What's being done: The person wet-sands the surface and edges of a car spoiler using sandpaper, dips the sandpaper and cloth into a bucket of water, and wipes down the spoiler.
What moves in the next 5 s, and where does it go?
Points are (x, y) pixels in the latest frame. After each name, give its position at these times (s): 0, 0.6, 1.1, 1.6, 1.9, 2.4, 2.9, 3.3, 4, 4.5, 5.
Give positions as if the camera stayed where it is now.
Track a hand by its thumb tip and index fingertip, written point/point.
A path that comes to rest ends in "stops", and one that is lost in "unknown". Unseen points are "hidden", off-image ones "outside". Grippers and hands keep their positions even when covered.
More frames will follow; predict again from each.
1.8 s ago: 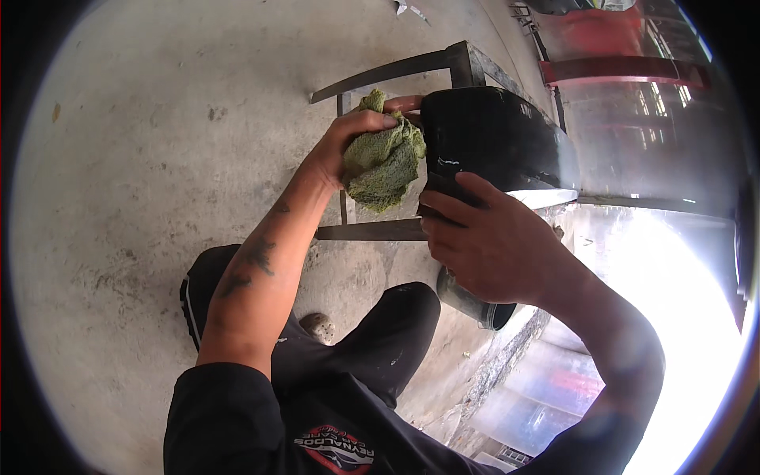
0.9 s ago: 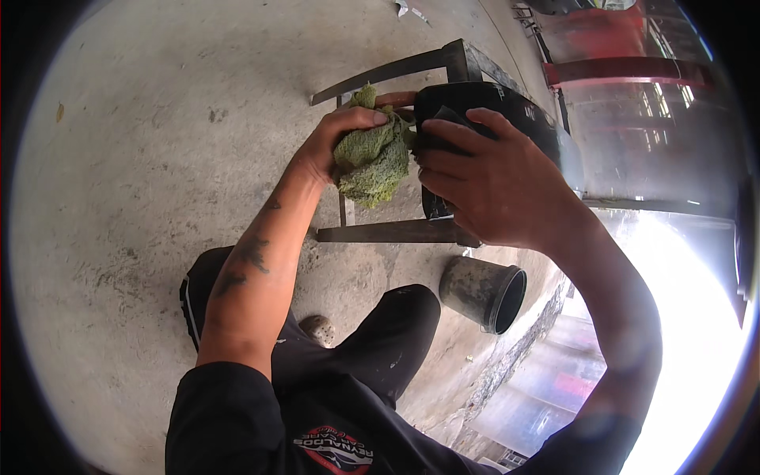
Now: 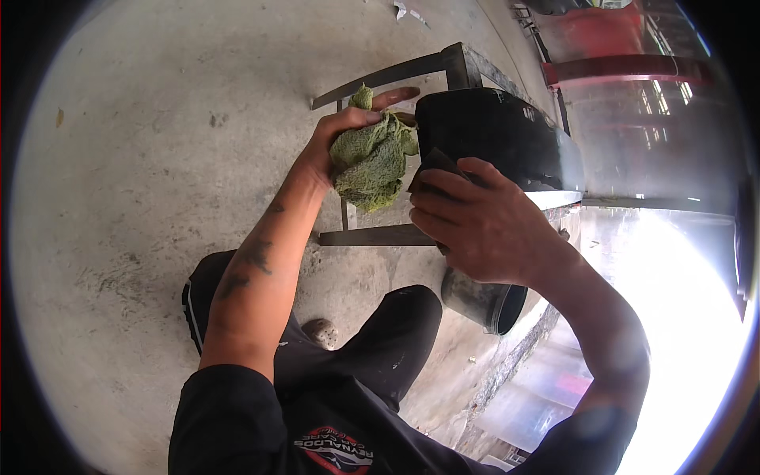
green cloth: (370, 158) (377, 159) (377, 173) (382, 195) (373, 192) (365, 185) (372, 185) (373, 185) (371, 185) (372, 186) (378, 186)
folded sandpaper pad: (437, 176) (506, 203) (425, 221) (497, 190) (477, 189) (540, 188) (554, 193) (551, 190) (460, 182) (541, 194) (551, 188)
black and gray car spoiler: (522, 142) (538, 152) (552, 160) (554, 153) (548, 150) (547, 145) (553, 150) (552, 151) (543, 144) (547, 151) (556, 153)
left hand: (369, 112)/(419, 92) (392, 115)/(411, 102) (413, 138)/(419, 130) (415, 125)/(406, 146) (401, 119)/(407, 132) (383, 104)/(401, 129) (387, 104)/(410, 131) (392, 104)/(414, 131) (397, 115)/(410, 127) (390, 104)/(416, 129) (392, 103)/(417, 136)
right hand: (447, 225)/(422, 204) (460, 236)/(495, 180) (404, 259)/(431, 206) (469, 215)/(506, 178) (457, 220)/(480, 174) (522, 199)/(538, 174) (539, 198)/(549, 179) (536, 198)/(548, 178) (444, 228)/(460, 179) (517, 209)/(532, 179) (531, 190)/(545, 172)

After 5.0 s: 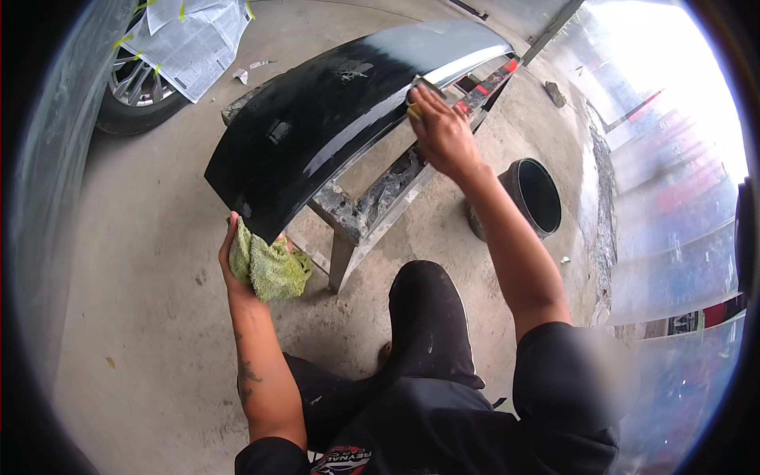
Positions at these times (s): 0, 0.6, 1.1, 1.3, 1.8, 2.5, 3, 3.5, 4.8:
folded sandpaper pad: (425, 97) (370, 133) (321, 184) (416, 97) (448, 77) (366, 152) (425, 101) (399, 98) (376, 67)
left hand: (226, 209)/(258, 208) (217, 218)/(251, 217) (218, 220)/(252, 218) (218, 218)/(257, 219) (216, 221)/(255, 224) (215, 222)/(252, 227) (219, 218)/(255, 219) (223, 213)/(254, 206) (238, 217)/(256, 209)
right hand: (408, 120)/(406, 91) (381, 146)/(370, 112) (345, 204)/(316, 172) (402, 123)/(395, 96) (436, 87)/(432, 69) (372, 188)/(359, 143) (416, 125)/(412, 93) (385, 125)/(378, 87) (355, 83)/(364, 56)

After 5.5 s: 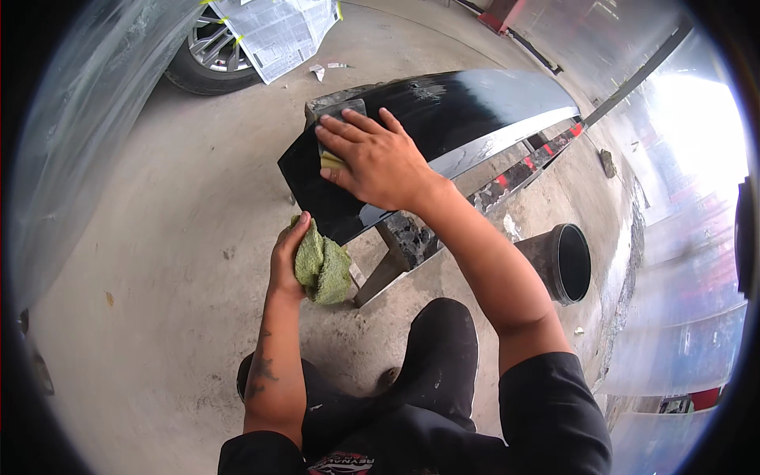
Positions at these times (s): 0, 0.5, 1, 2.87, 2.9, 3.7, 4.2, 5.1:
green cloth: (322, 265) (330, 258) (340, 250) (317, 267) (320, 268) (314, 267) (303, 279) (281, 270)
folded sandpaper pad: (338, 133) (318, 149) (314, 161) (357, 217) (355, 222) (372, 223) (434, 199) (545, 133)
black and gray car spoiler: (457, 116) (448, 115) (455, 116) (455, 116) (455, 118) (453, 114) (459, 103) (487, 92)
left hand: (300, 206)/(306, 224) (310, 205)/(319, 199) (317, 202)/(333, 193) (300, 208)/(311, 222) (300, 208)/(310, 222) (306, 203)/(321, 208) (287, 207)/(314, 217) (252, 181)/(286, 214)
right hand: (336, 156)/(334, 114) (316, 180)/(304, 142) (327, 204)/(301, 166) (378, 241)/(359, 192) (381, 242)/(360, 194) (387, 274)/(363, 216) (404, 257)/(406, 194) (516, 144)/(541, 116)

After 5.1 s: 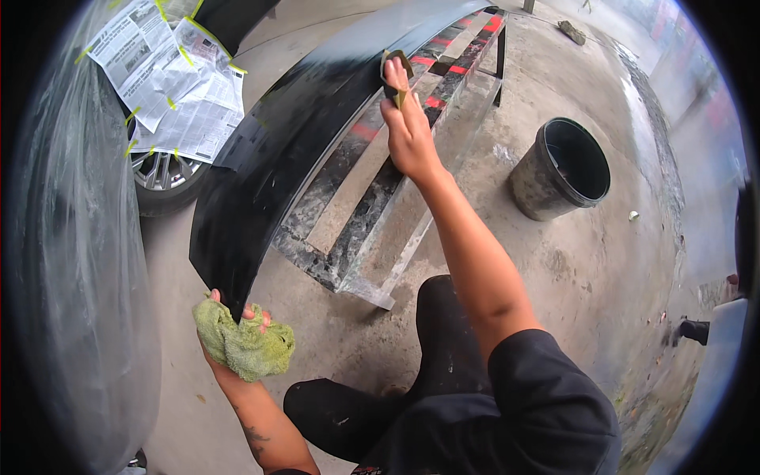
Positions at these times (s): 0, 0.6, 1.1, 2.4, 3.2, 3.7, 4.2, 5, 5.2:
green cloth: (245, 341) (247, 350) (253, 349) (285, 337) (286, 333) (285, 335) (280, 339) stops
folded sandpaper pad: (397, 75) (400, 69) (382, 103) (357, 204) (404, 117) (397, 103) (372, 134) (395, 115) (346, 195)
black and gray car spoiler: (318, 89) (324, 87) (332, 85) (333, 103) (338, 101) (343, 100) (340, 104) (345, 97) (338, 101)
left hand: (196, 298)/(225, 306) (207, 303)/(226, 309) (220, 300)/(241, 314) (258, 298)/(267, 306) (252, 297)/(265, 302) (254, 298)/(265, 301) (252, 301)/(267, 304) (251, 299)/(266, 303) (246, 303)/(263, 306)
right hand: (374, 111)/(380, 64) (382, 95)/(395, 55) (381, 129)/(376, 89) (372, 214)/(347, 183) (399, 146)/(389, 107) (382, 129)/(386, 97) (360, 162)/(361, 122) (387, 155)/(372, 114) (361, 221)/(339, 179)

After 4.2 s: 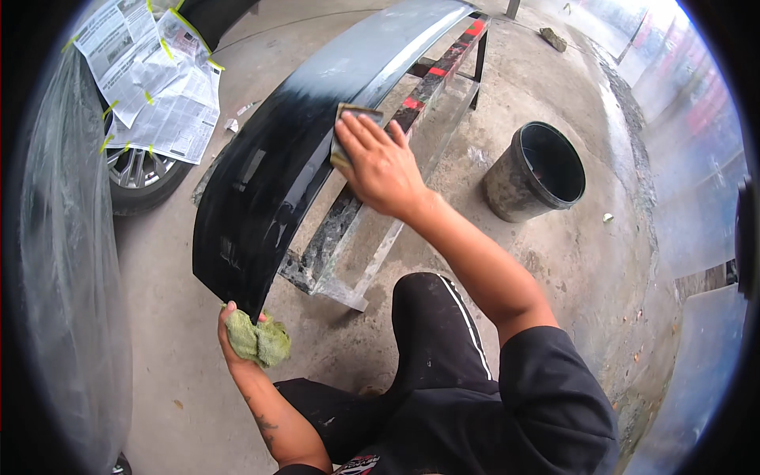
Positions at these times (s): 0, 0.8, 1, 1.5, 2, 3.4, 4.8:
green cloth: (258, 340) (256, 337) (253, 341) (257, 339) (268, 349) (279, 130) (299, 152)
folded sandpaper pad: (355, 131) (379, 112) (326, 193) (386, 104) (374, 119) (385, 107) (403, 79)
black and gray car spoiler: (323, 100) (326, 93) (318, 97) (325, 95) (350, 92) (353, 84) (390, 81)
left hand: (228, 300)/(244, 303) (227, 298)/(243, 303) (223, 302)/(240, 306) (226, 300)/(242, 305) (243, 307)/(254, 315) (296, 128)/(286, 111) (323, 182)/(293, 112)
right hand: (341, 159)/(345, 118) (369, 152)/(356, 111) (341, 220)/(319, 176) (381, 134)/(376, 98) (356, 151)/(363, 112) (359, 132)/(374, 95) (388, 77)/(415, 72)

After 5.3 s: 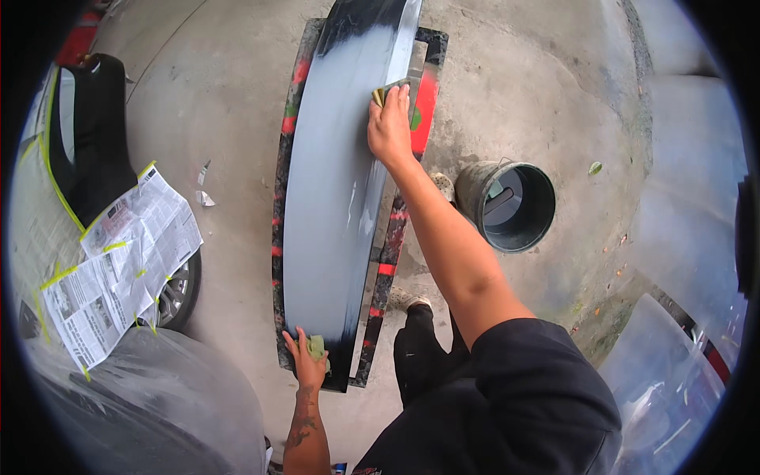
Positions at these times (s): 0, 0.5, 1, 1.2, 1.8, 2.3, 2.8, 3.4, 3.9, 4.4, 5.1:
green cloth: (317, 350) (340, 225) (335, 230) (330, 232) (327, 233) (332, 224) (362, 227) (455, 218) (524, 183) (327, 274) (328, 347)
folded sandpaper pad: (388, 97) (387, 103) (385, 97) (388, 47) (402, 5) (374, 177) (520, 241) (527, 217) (531, 198) (328, 231) (306, 293)
black and gray car spoiler: (332, 184) (334, 138) (326, 136) (322, 139) (321, 137) (319, 133) (329, 144) (319, 217) (319, 217) (319, 217) (333, 256)
left hand: (329, 352)/(297, 323) (375, 229)/(318, 184) (361, 232)/(314, 188) (358, 238)/(308, 189) (352, 242)/(306, 190) (359, 227)/(312, 184) (372, 233)/(368, 205) (477, 226)/(476, 206) (522, 192)/(511, 169) (336, 273)/(315, 274) (356, 332)/(299, 333)
right hand: (370, 108)/(394, 89) (372, 118)/(392, 95) (369, 102)/(394, 82) (374, 52)/(398, 37) (388, 8)/outside (373, 183)/(376, 161) (521, 232)/(519, 233) (485, 217)/(486, 213) (533, 184)/(521, 182) (359, 251)/(328, 234) (315, 300)/(299, 287)

